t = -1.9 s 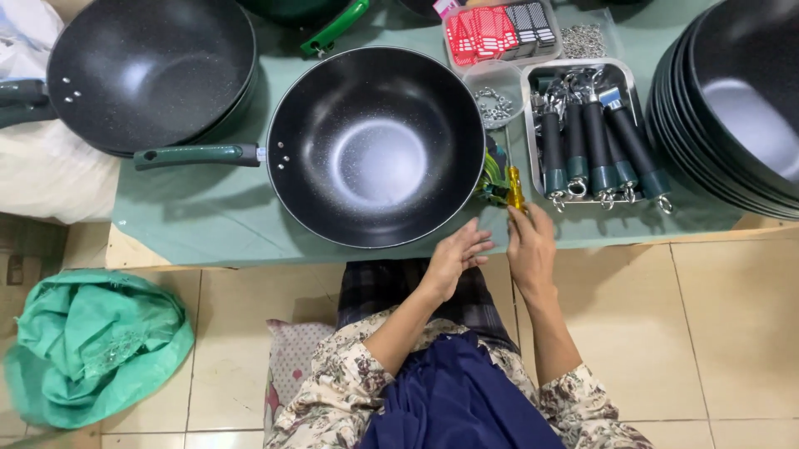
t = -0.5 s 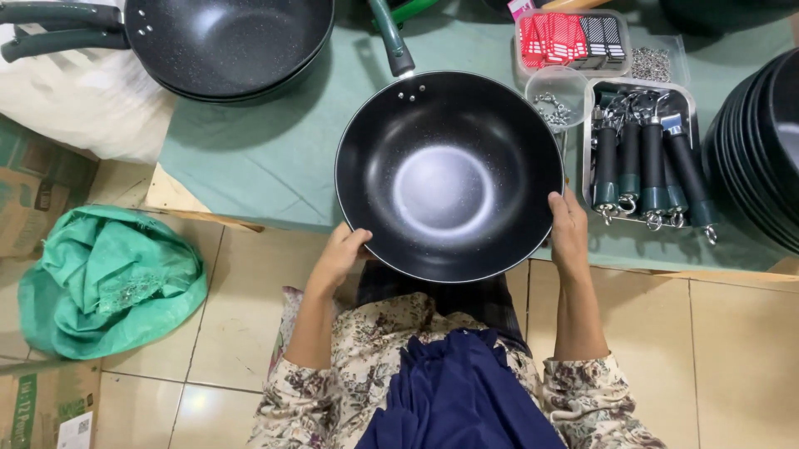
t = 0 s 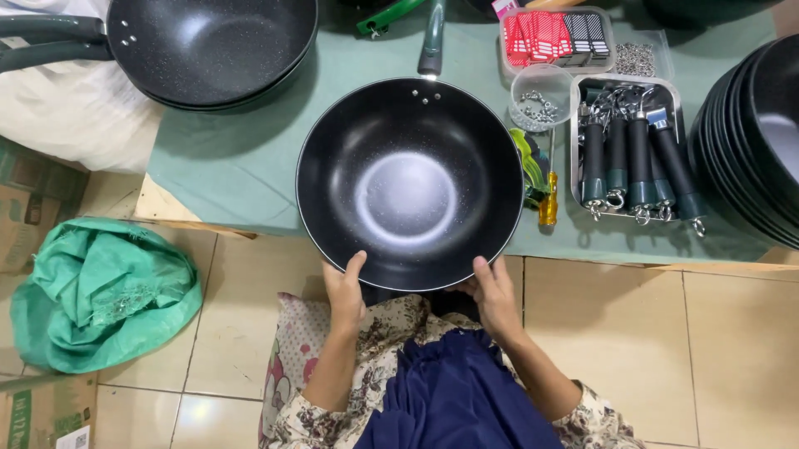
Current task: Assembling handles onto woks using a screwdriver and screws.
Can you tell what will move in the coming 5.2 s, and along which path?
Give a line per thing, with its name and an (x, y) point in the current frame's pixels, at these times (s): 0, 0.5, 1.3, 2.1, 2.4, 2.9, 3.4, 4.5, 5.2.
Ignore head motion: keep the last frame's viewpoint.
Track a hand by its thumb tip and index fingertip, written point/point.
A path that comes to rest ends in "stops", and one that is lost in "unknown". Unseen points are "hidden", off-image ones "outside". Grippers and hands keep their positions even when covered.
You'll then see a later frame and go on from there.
black wok with dark green handle: (409, 185) (396, 173) (391, 117) (396, 104) stops
red paper hang tag: hidden hidden hidden hidden hidden hidden hidden (542, 32) (540, 86)
small metal ball chain: hidden hidden hidden hidden hidden hidden hidden (652, 15) (624, 58)
left hand: (366, 252)/(334, 230) (320, 218)/(297, 194) (318, 162)/(295, 154) (395, 99)/(397, 74) (560, 69)/(570, 61) (606, 78)/(612, 65) (612, 79)/(620, 66) (540, 35)/(539, 16) (542, 87)/(544, 74)
right hand: (480, 259)/(480, 236) (501, 204)/(501, 185) (425, 193)/(451, 171) (489, 199)/(472, 199) (642, 98)/(635, 88) (634, 66)/(634, 66) (632, 58)/(635, 58) (664, 10)/outside (633, 62)/(627, 40)

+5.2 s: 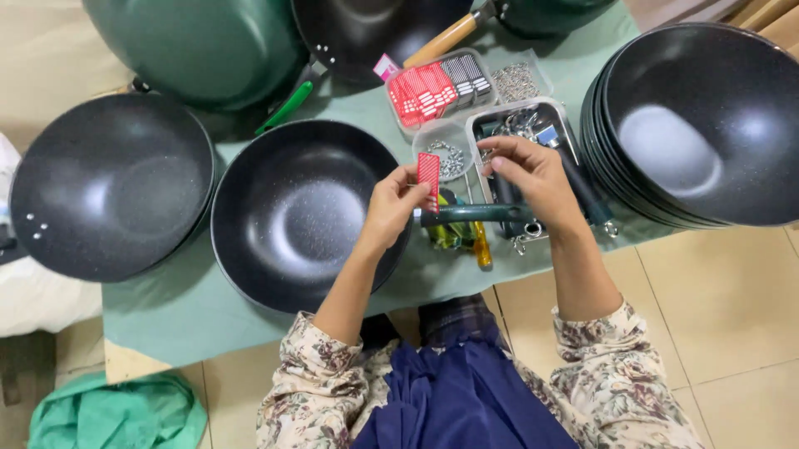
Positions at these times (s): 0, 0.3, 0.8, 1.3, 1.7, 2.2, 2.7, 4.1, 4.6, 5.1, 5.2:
red paper hang tag: (428, 182) (412, 283) (401, 333) (400, 344) (399, 342) (419, 326) (446, 299) (490, 233) (487, 241) (480, 276) hidden
small metal ball chain: (484, 158) (437, 262) (398, 316) (395, 327) (401, 325) (420, 317) (451, 294) (504, 229) (498, 235) (492, 274) (492, 276)
left hand: (429, 185)/(429, 169) (404, 266)/(406, 244) (402, 307)/(405, 291) (398, 312)/(406, 301) (403, 321)/(403, 307) (416, 322)/(415, 318) (447, 295)/(446, 293) (480, 235)/(478, 232) (481, 234)/(475, 233) (478, 276)/(474, 275) (484, 279)/(482, 278)
right hand: (493, 162)/(481, 141) (445, 263)/(439, 236) (400, 318)/(395, 287) (397, 325)/(392, 294) (403, 327)/(399, 292) (425, 318)/(419, 285) (441, 304)/(437, 280) (517, 228)/(515, 225) (508, 231)/(521, 224) (508, 271)/(519, 247) (509, 271)/(519, 246)

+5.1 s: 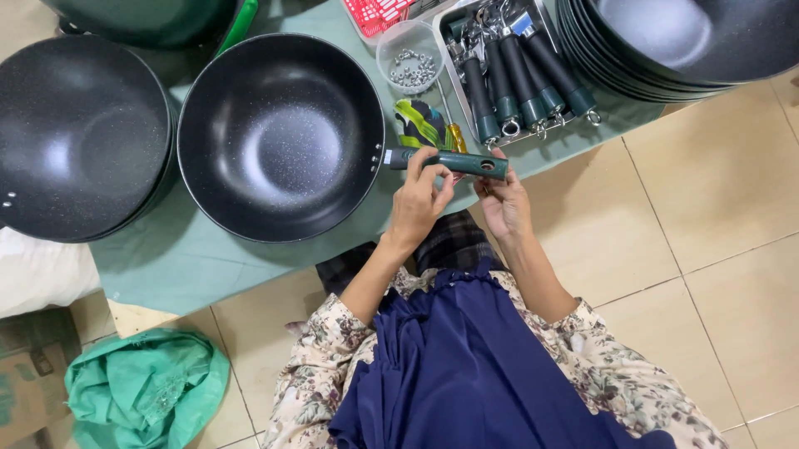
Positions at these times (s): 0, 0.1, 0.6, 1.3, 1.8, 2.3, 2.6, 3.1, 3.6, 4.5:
red paper hang tag: (452, 178) hidden hidden hidden (469, 234) hidden hidden hidden hidden hidden
small metal ball chain: (467, 178) (467, 180) (477, 185) (474, 199) hidden hidden hidden hidden hidden hidden
left hand: (450, 179)/(446, 178) (455, 180)/(453, 179) (470, 186)/(467, 184) (475, 209)/(472, 205) (479, 205)/(475, 200) (480, 191)/(475, 187) (481, 186)/(477, 183) (484, 187)/(483, 184) stops
right hand: (485, 176)/(495, 151) (486, 176)/(495, 150) (489, 182)/(502, 151) (478, 198)/(512, 164) (476, 200)/(474, 193) (482, 176)/(486, 172) (484, 180)/(485, 178) (488, 205)/(484, 184) (494, 192)/(494, 184) (486, 174)/(490, 172)

